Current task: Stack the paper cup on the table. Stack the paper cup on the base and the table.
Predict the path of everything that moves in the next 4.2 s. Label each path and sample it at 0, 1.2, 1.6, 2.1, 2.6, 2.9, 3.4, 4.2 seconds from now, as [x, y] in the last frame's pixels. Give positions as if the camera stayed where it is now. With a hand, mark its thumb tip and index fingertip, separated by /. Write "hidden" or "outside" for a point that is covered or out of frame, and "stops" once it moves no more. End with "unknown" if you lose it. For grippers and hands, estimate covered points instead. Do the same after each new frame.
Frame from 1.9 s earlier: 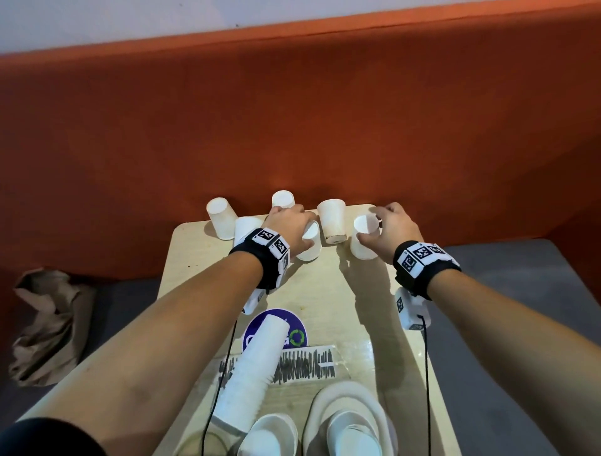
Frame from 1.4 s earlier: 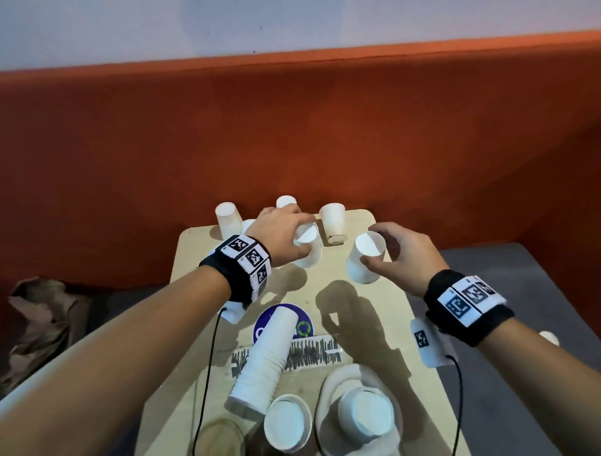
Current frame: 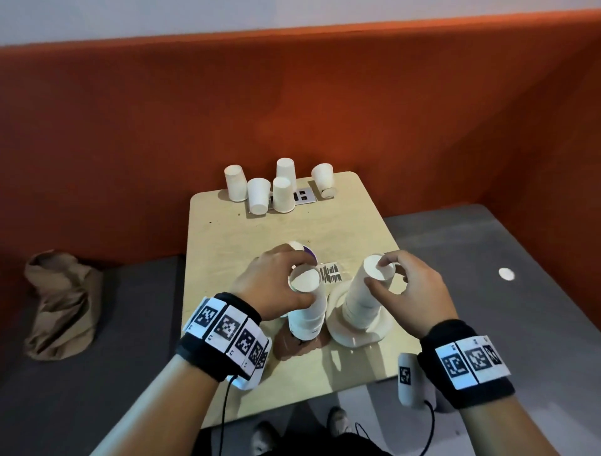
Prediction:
tall stack of white paper cups: [297, 248] [287, 278] [262, 273] [230, 323] [241, 334] [237, 336] stops
white paper cup: [306, 290] [306, 305] stops
white paper cup: [374, 278] [368, 290] stops
left hand: [314, 297]/[318, 266] [300, 276]/[272, 261] [272, 280]/[256, 267] [241, 344]/[225, 311] [253, 358]/[238, 314] [247, 370]/[238, 324] [182, 329]/[173, 307] [222, 211]/[219, 191]
right hand: [372, 281]/[379, 268] [371, 254]/[377, 251] [373, 249]/[377, 247] [337, 249]/[339, 247] [338, 251]/[340, 248] [342, 254]/[344, 250] [356, 236]/[357, 231] [332, 201]/[331, 182]

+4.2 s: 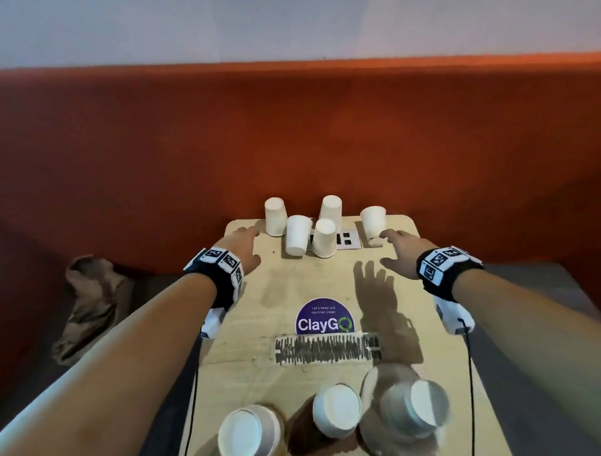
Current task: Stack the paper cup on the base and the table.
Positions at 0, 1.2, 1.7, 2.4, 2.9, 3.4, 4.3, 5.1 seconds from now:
white paper cup: [374, 225] [379, 249] [379, 237] [377, 262] [367, 255] [354, 303] [339, 391] [339, 391]
white paper cup: [325, 238] [331, 240] [332, 219] [338, 270] [339, 275] [340, 356] [345, 449] hidden
left hand: [256, 256]/[256, 231] [338, 252]/[330, 234] [349, 214]/[336, 215] [337, 306]/[349, 204] [337, 306]/[345, 180] [387, 265]/[350, 266] [313, 342]/[294, 302] [269, 273]/[259, 249]
right hand: [382, 260]/[383, 234] [389, 260]/[397, 244] [394, 257]/[394, 236] [410, 292]/[401, 251] [386, 286]/[378, 240] [374, 337]/[349, 291] [353, 442]/[321, 395] [372, 301]/[372, 272]

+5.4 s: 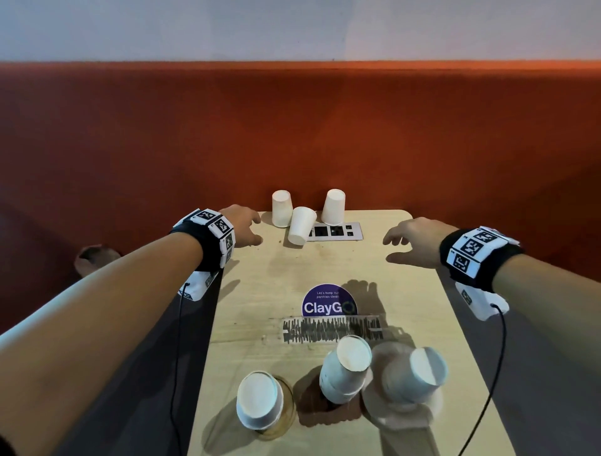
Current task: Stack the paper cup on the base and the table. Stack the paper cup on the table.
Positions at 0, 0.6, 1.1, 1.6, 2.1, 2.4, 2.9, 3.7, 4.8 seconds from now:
white paper cup: [282, 208] [282, 208] [287, 201] [287, 201] [300, 210] [303, 211] [301, 219] [341, 213] [354, 192]
white paper cup: [333, 207] [333, 207] [334, 204] [335, 209] [329, 225] [327, 233] [338, 239] [354, 253] [367, 257]
left hand: [262, 239]/[257, 219] [260, 231]/[254, 196] [289, 223]/[284, 200] [287, 217]/[282, 190] [299, 219]/[291, 203] [308, 220]/[300, 194] [306, 223]/[296, 207] [343, 205]/[323, 197] [379, 196]/[353, 185]
right hand: [386, 257]/[385, 244] [356, 234]/[354, 206] [340, 224]/[336, 198] [332, 211]/[339, 194] [328, 228]/[327, 207] [327, 238]/[321, 214] [336, 244]/[337, 227] [349, 247]/[367, 185] [347, 240]/[360, 171]

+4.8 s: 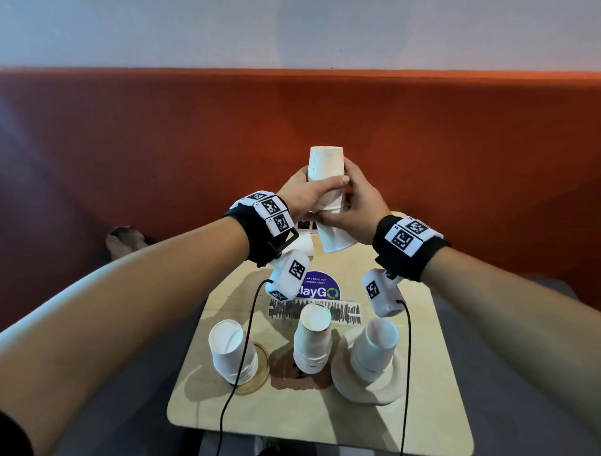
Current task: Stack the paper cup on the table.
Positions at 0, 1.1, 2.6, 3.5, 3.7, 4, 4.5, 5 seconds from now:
white paper cup: [326, 176] [316, 170] [305, 333] [299, 348] stops
white paper cup: [334, 233] [315, 196] hidden hidden hidden hidden hidden hidden
white paper cup: [302, 244] [302, 244] [302, 244] [295, 251] [297, 252] [302, 254] [306, 247] [385, 285]
left hand: [346, 179]/[330, 173] [331, 207]/[326, 196] [285, 288]/[284, 259] [281, 263]/[277, 240] [285, 252]/[287, 231] [291, 275]/[289, 269] [276, 251]/[280, 257] [355, 291]/[384, 255]
right hand: [316, 216]/[334, 159] [305, 215]/[322, 167] [316, 355]/[295, 313] [310, 334]/[300, 289] [313, 303]/[315, 274] [316, 282]/[318, 268] [313, 262]/[313, 221] [369, 301]/[379, 254]

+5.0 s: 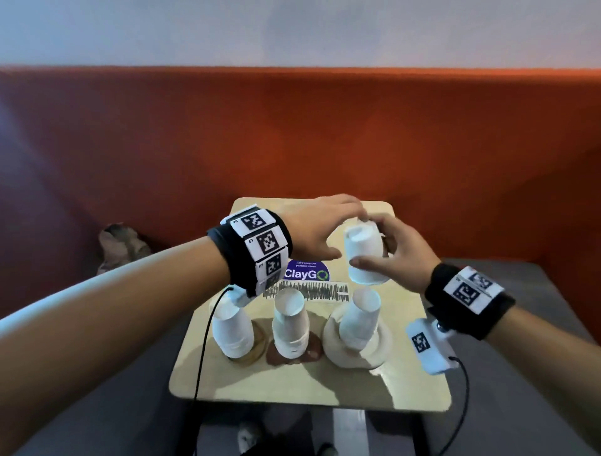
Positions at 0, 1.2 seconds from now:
white paper cup: [366, 253] [367, 315]
left hand: [339, 255]/[364, 224] [352, 300]/[364, 274]
right hand: [351, 265]/[359, 225] [357, 335]/[367, 291]

